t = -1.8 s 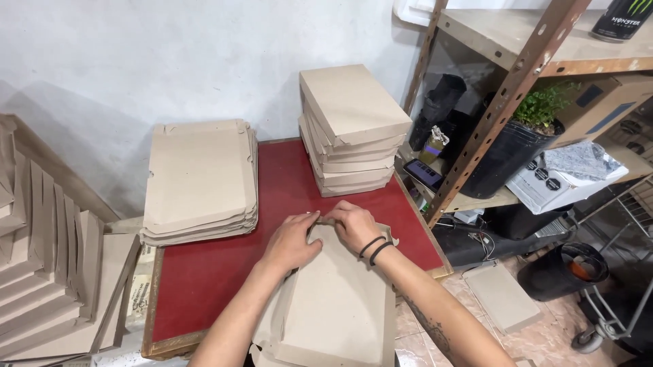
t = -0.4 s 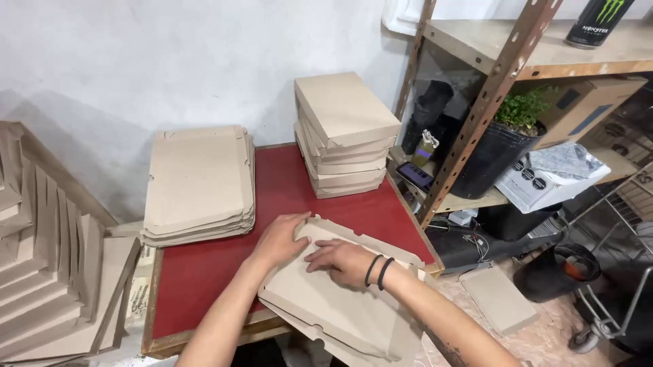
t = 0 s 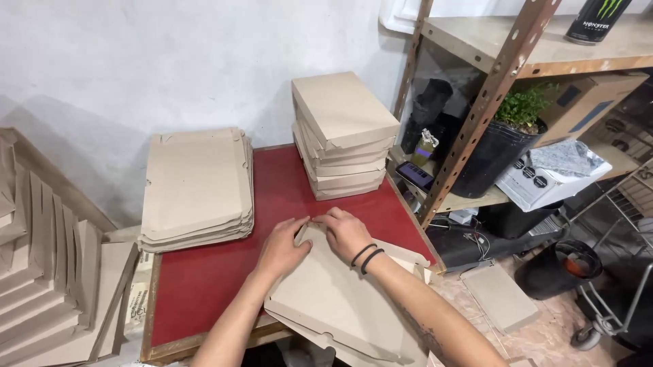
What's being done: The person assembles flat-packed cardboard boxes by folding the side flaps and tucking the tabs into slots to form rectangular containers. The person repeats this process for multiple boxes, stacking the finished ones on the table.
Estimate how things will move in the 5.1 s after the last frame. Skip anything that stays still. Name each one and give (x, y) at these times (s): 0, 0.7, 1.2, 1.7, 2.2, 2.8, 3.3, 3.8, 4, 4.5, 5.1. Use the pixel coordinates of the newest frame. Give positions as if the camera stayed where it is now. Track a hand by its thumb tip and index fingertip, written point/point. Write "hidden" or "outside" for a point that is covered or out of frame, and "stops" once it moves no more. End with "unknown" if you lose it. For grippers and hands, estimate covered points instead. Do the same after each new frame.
bunch of flattened cardboard sheets: (343, 297) (342, 296) (340, 296) (343, 293) (338, 282) (343, 286) (344, 296) (332, 312) (312, 303) (261, 251) (186, 179)
left hand: (310, 243)/(307, 219) (311, 246)/(313, 222) (310, 245)/(296, 221) (308, 244)/(298, 225) (326, 310)/(320, 272) outside/(334, 304) outside/(334, 319) (295, 327)/(316, 327) (283, 327)/(294, 327) (217, 299)/(192, 262) (139, 219)/(122, 197)
right hand: (329, 230)/(317, 221) (324, 228)/(318, 228) (325, 229)/(319, 226) (326, 260)/(324, 237) (320, 244)/(326, 221) (327, 244)/(338, 221) (335, 258)/(348, 234) (366, 256)/(368, 227) (354, 262)/(360, 230) (305, 233)/(300, 217) (255, 199)/(258, 180)

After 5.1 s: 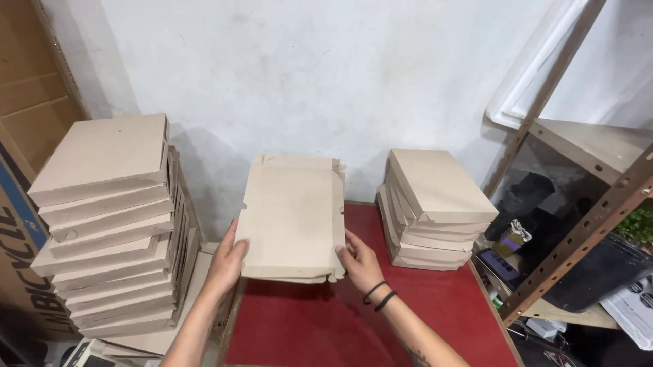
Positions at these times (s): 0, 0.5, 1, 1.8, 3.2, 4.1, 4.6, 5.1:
bunch of flattened cardboard sheets: (292, 216) (293, 219) (292, 218) (310, 185) stops
cardboard box lid: (441, 183) (441, 183) (441, 183) (441, 183) (370, 261) (293, 225) (290, 235) (290, 235)
cardboard box base: hidden hidden hidden hidden (393, 260) (410, 275) (388, 299) (398, 334)
left hand: (246, 241)/(236, 218) (253, 239)/(247, 224) (304, 240)/(307, 230) (417, 214)/(404, 197) (388, 313)/(382, 287) (271, 251)/(249, 241) (344, 311)/(341, 297) outside/(390, 337)
right hand: (339, 248)/(343, 230) (329, 246)/(335, 234) (428, 241)/(423, 237) (495, 222)/(493, 205) (395, 307)/(396, 288) (446, 315)/(454, 309) (437, 330)/(439, 330) (446, 334)/(445, 339)

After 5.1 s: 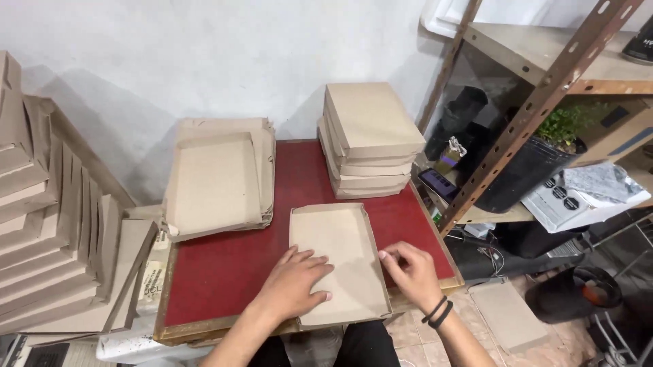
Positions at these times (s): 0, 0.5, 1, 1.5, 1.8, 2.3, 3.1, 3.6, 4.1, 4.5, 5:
cardboard box base: (338, 263) (344, 274) (348, 283) (344, 287) (349, 287) (361, 285) (360, 284) stops
left hand: (331, 297)/(332, 267) (316, 237)/(309, 210) (320, 247)/(314, 212) (325, 248)/(314, 215) (322, 257)/(306, 226) (317, 275)/(311, 243) (325, 249)/(328, 222) (334, 251)/(331, 217) (331, 252)/(328, 217) (337, 252)/(332, 218) (327, 255)/(320, 217)
right hand: (381, 254)/(382, 259) (349, 277)/(348, 267) (328, 224)/(320, 218) (329, 223)/(321, 222) (336, 222)/(328, 219) (344, 268)/(331, 254) (347, 235)/(335, 225) (342, 236)/(329, 229) stops

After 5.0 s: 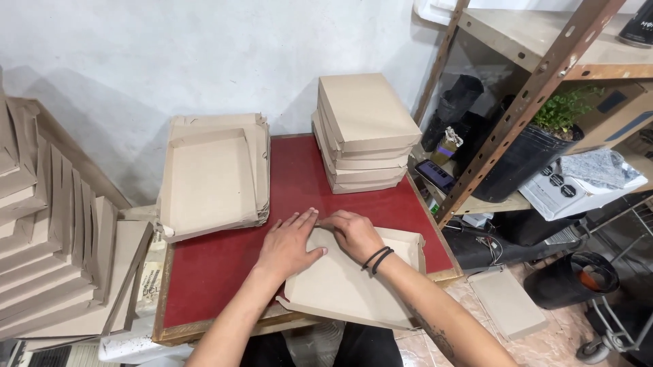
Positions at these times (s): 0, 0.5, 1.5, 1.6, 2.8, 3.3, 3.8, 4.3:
cardboard box base: (354, 274) (332, 268) (346, 289) (348, 287) (358, 285) (359, 281) stops
left hand: (323, 250)/(316, 212) (291, 254)/(303, 217) (318, 238)/(313, 206) (315, 240)/(319, 204) (321, 242)/(326, 214) (320, 241)/(322, 216) (327, 246)/(323, 214) (320, 253)/(319, 224)
right hand: (335, 230)/(323, 223) (338, 249)/(338, 240) (334, 239)/(328, 223) (332, 239)/(325, 226) (327, 264)/(319, 258) (338, 229)/(328, 222) stops

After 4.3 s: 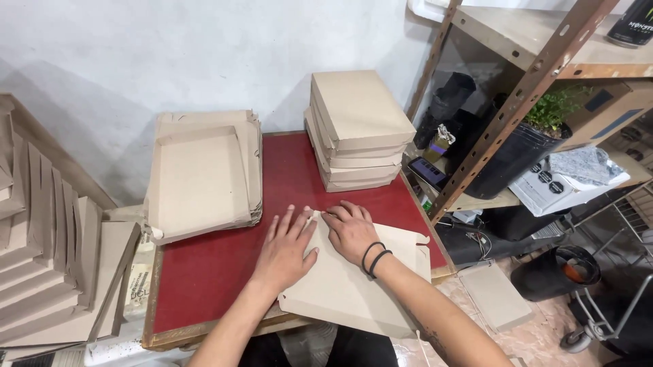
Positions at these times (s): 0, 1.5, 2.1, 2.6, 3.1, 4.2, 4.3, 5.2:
cardboard box lid: (197, 183) (197, 183) (197, 183) (197, 183) (219, 191) (335, 273) (340, 277) (339, 278)
cardboard box base: (355, 276) (346, 284) (336, 278) (338, 271) (325, 276) (319, 205) stops
left hand: (316, 250)/(314, 221) (318, 241)/(321, 222) (324, 245)/(328, 212) (275, 233)/(275, 215) (227, 246)/(247, 224) (311, 261)/(309, 243) (316, 265)/(316, 246) (312, 246)/(302, 208)
right hand: (332, 228)/(324, 218) (329, 247)/(335, 234) (326, 247)/(324, 219) (324, 243)/(322, 217) (320, 242)/(311, 234) (344, 233)/(342, 216) (335, 231)/(331, 214) (323, 222)/(306, 221)

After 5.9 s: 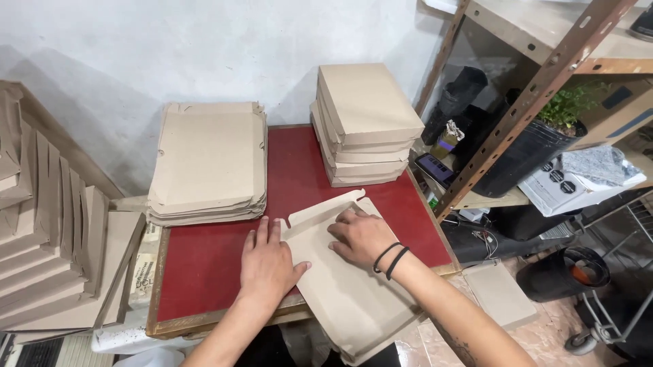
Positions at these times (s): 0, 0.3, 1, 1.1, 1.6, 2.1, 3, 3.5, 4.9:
cardboard box lid: (352, 277) (355, 262) (358, 273) (358, 274) (356, 271) (358, 272) (342, 267) (335, 283) (335, 292)
cardboard box base: (324, 208) (366, 211) (398, 225) (398, 225) (398, 225) (398, 225) (346, 213) (294, 345) (272, 324)
left hand: (307, 267)/(279, 247) (309, 240)/(309, 224) (316, 245)/(319, 216) (318, 245)/(320, 216) (311, 245)/(313, 217) (321, 250)/(324, 217) (290, 261)/(301, 220) (320, 234)/(322, 199) (314, 251)/(301, 206)
right hand: (333, 245)/(333, 232) (331, 255)/(317, 244) (344, 224)/(329, 214) (344, 226)/(329, 216) (336, 223)/(321, 221) (335, 227)/(322, 226) (330, 247)/(333, 239) (327, 278)/(308, 275) (335, 221)/(319, 215)

